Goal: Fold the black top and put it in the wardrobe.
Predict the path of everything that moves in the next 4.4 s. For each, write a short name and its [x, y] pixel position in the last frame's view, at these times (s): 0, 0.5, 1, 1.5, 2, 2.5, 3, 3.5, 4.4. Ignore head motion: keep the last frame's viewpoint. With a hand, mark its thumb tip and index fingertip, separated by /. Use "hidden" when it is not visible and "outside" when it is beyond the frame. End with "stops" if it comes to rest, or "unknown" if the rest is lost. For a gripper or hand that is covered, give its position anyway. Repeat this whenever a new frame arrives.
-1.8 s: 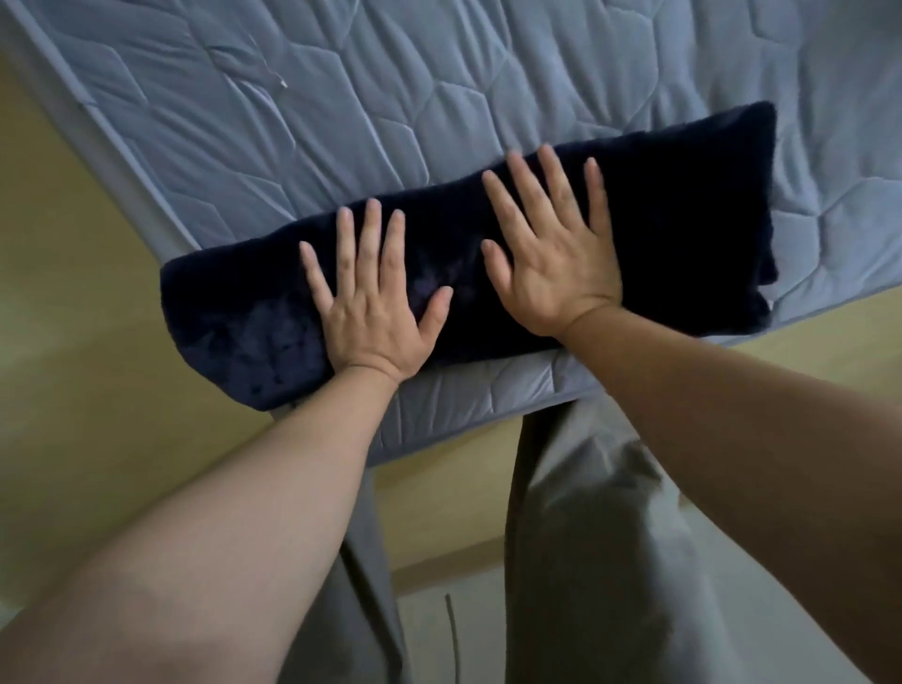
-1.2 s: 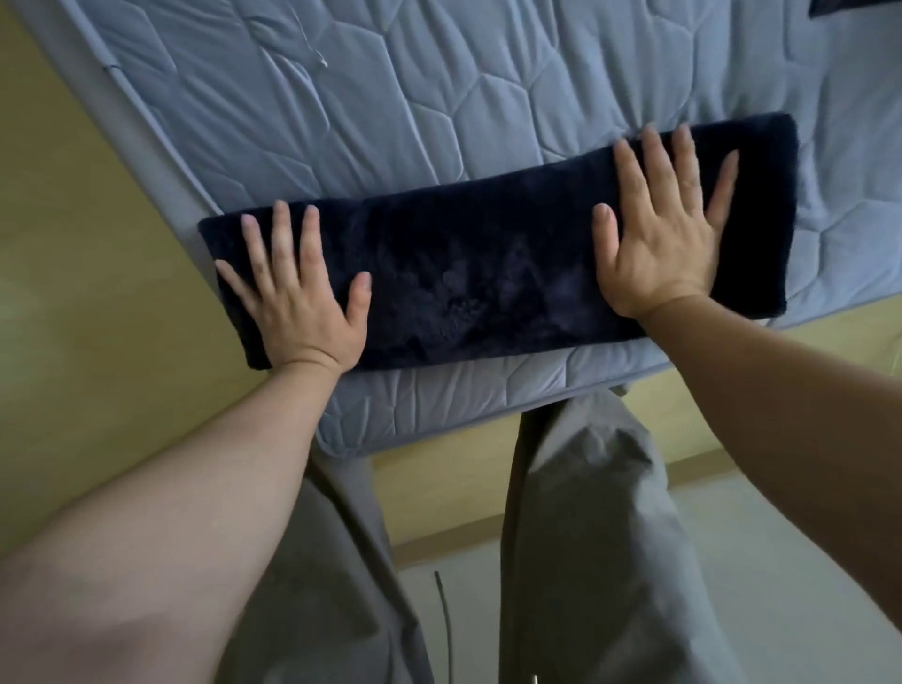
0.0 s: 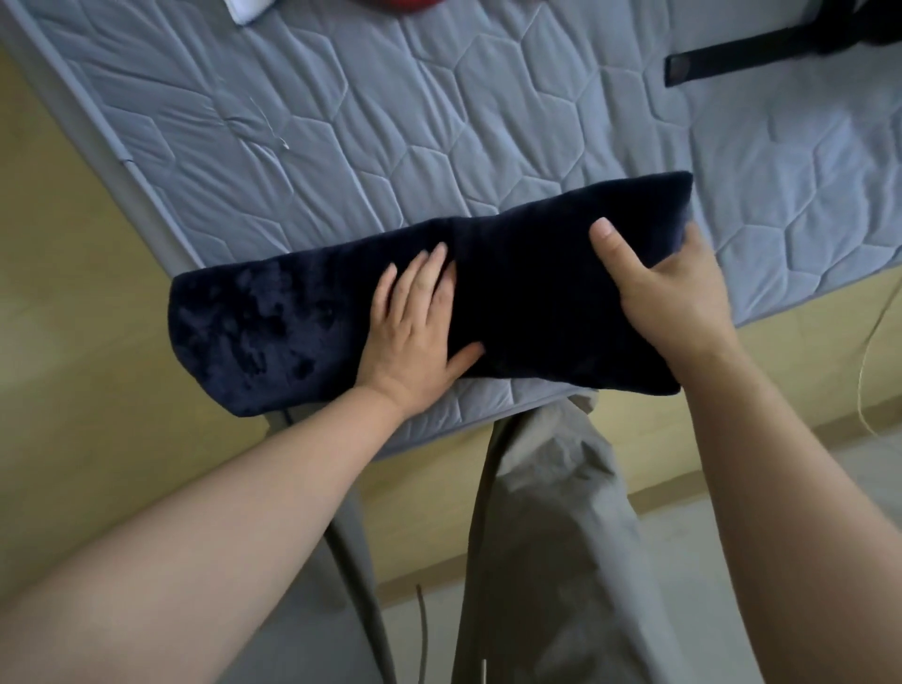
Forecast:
black velvety top: [458, 296] [365, 315] [257, 332] [220, 348] [233, 341] [239, 364] hidden hidden hidden
left hand: [475, 340]/[444, 268] [389, 316]/[412, 320] [192, 333]/[207, 335] [105, 292]/[209, 318] [183, 302]/[237, 312] [174, 305]/[210, 311] unknown
right hand: [597, 221]/[634, 223] [338, 331]/[412, 312] [115, 385]/[148, 356] [126, 359]/[153, 343] [230, 365]/[234, 354] [217, 373]/[341, 444] unknown

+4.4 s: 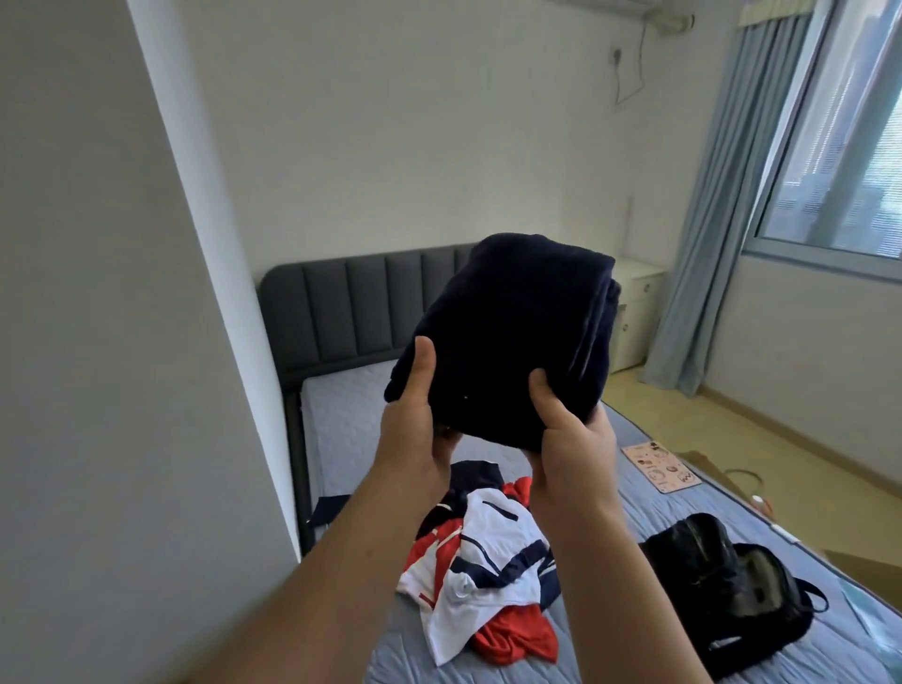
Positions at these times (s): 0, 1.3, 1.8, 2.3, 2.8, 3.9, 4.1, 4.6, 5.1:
black velvety top: [507, 338] outside hidden hidden hidden hidden hidden hidden hidden
left hand: [438, 347]/[446, 357] outside unknown
right hand: [533, 374]/[547, 368] outside unknown

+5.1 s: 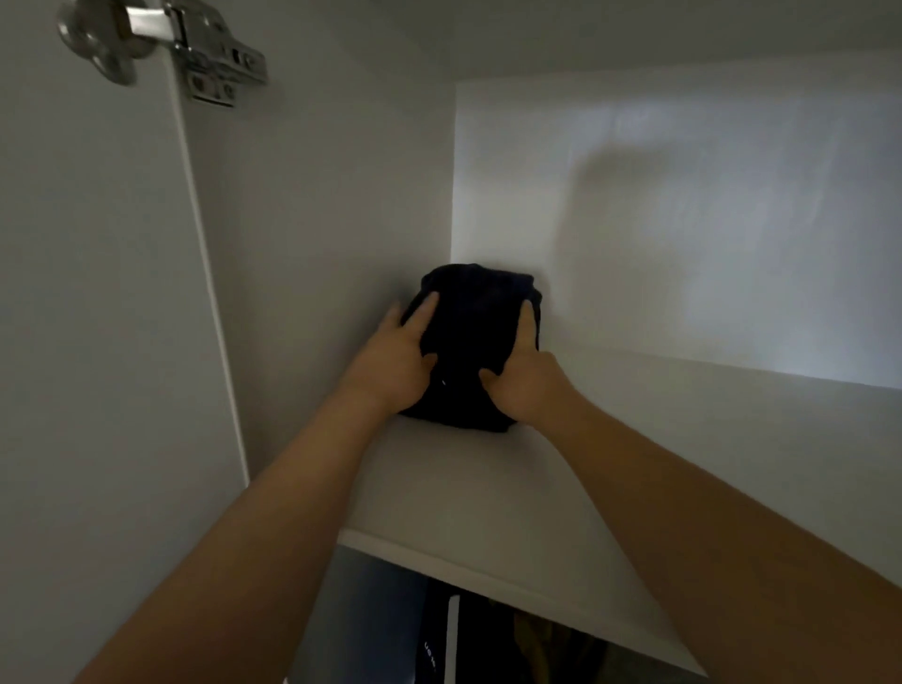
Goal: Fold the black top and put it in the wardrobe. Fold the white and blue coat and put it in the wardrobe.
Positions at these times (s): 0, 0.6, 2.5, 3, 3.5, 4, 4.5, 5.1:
black velvety top: [472, 343] [478, 324] hidden hidden hidden hidden hidden hidden
left hand: [433, 355]/[433, 291] [432, 366]/[460, 295] unknown
right hand: [477, 369]/[528, 300] [481, 383]/[491, 316] unknown

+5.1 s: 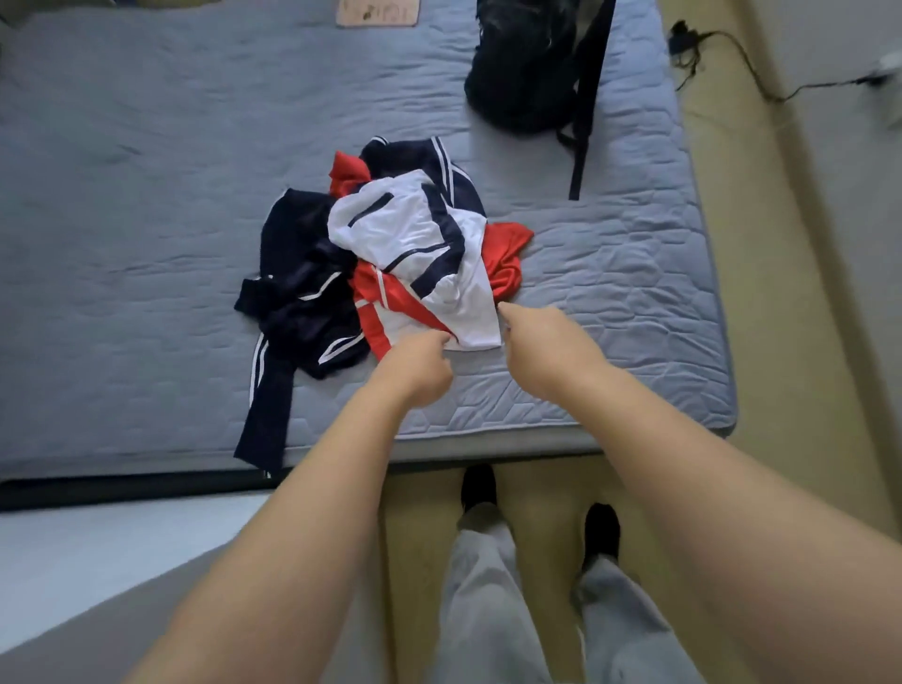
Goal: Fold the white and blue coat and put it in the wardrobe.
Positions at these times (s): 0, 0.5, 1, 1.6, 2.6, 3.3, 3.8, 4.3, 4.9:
white and navy zip coat: [409, 237] [409, 237] [403, 226] [415, 251] [635, 209] [855, 182] [818, 218] [766, 179] [688, 405]
left hand: [439, 360]/[452, 337] [436, 288]/[419, 263] [444, 288]/[444, 288] [359, 182]/[382, 174] unknown
right hand: [519, 339]/[507, 327] [485, 330]/[481, 321] [483, 334]/[485, 322] [461, 253]/[481, 158] unknown

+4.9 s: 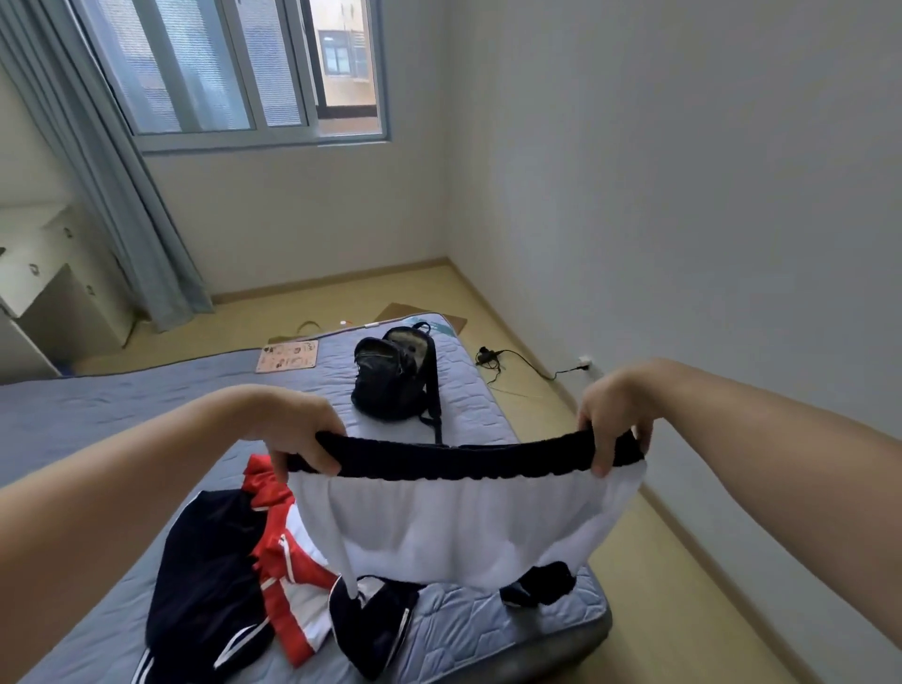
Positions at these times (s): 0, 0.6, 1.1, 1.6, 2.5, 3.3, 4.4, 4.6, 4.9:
white and navy zip coat: [458, 522] [418, 522] [404, 286] [424, 437] [450, 564] [446, 524] [441, 491] [442, 504] [444, 518]
left hand: [326, 471]/[334, 468] [326, 430]/[326, 432] [295, 236]/[300, 240] [351, 495]/[360, 492] outside [467, 578]/[467, 579] [484, 480]/[487, 485] [480, 495]/[495, 505] [507, 493]/[505, 507]
right hand: [610, 479]/[592, 467] [517, 416]/[522, 413] [517, 229]/[504, 216] [511, 455]/[501, 452] [557, 649]/[541, 642] [532, 532]/[529, 536] [490, 454]/[491, 465] [473, 472]/[472, 483] [472, 487]/[467, 488]

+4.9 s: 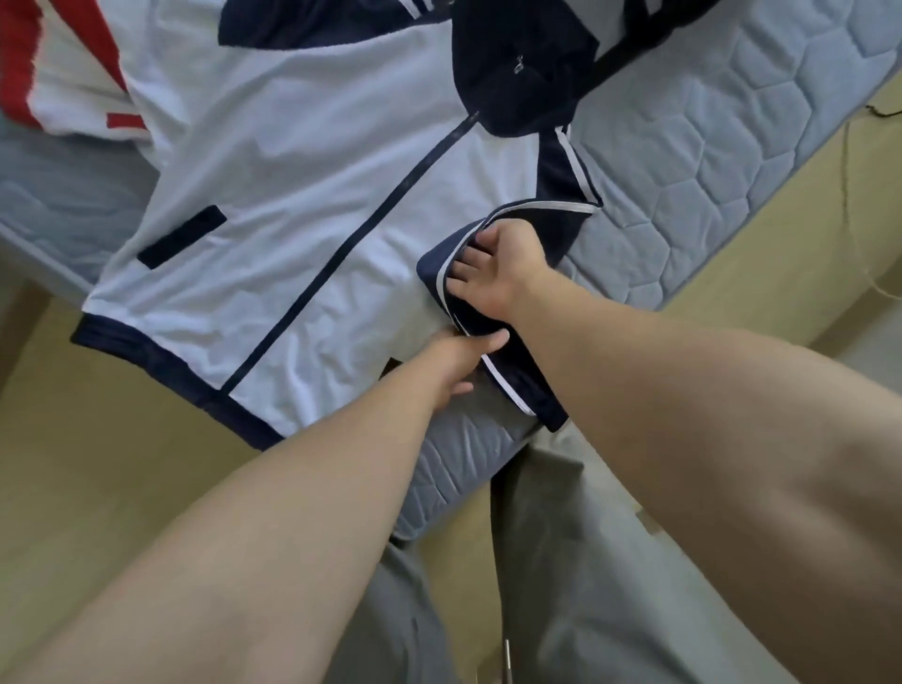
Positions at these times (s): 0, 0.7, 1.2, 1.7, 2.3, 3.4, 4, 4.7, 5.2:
white and navy zip coat: [366, 226] [351, 247] [340, 254] [342, 254] [316, 243] [357, 224] [364, 231] [357, 230] [350, 238]
left hand: [508, 333]/[490, 331] [256, 337]/[261, 335] [214, 305]/[187, 281] [225, 320]/[242, 341] [96, 351]/[82, 340] [472, 315]/[475, 326] [517, 337]/[515, 343] [253, 301]/[202, 282] [248, 327]/[188, 314]
right hand: [473, 250]/[458, 241] [421, 303]/[431, 283] [397, 329]/[425, 273] [350, 318]/[362, 263] [300, 255]/[312, 218] [545, 212]/[551, 164] [577, 156]/[577, 139] [511, 226]/[530, 193] [474, 246]/[492, 205]

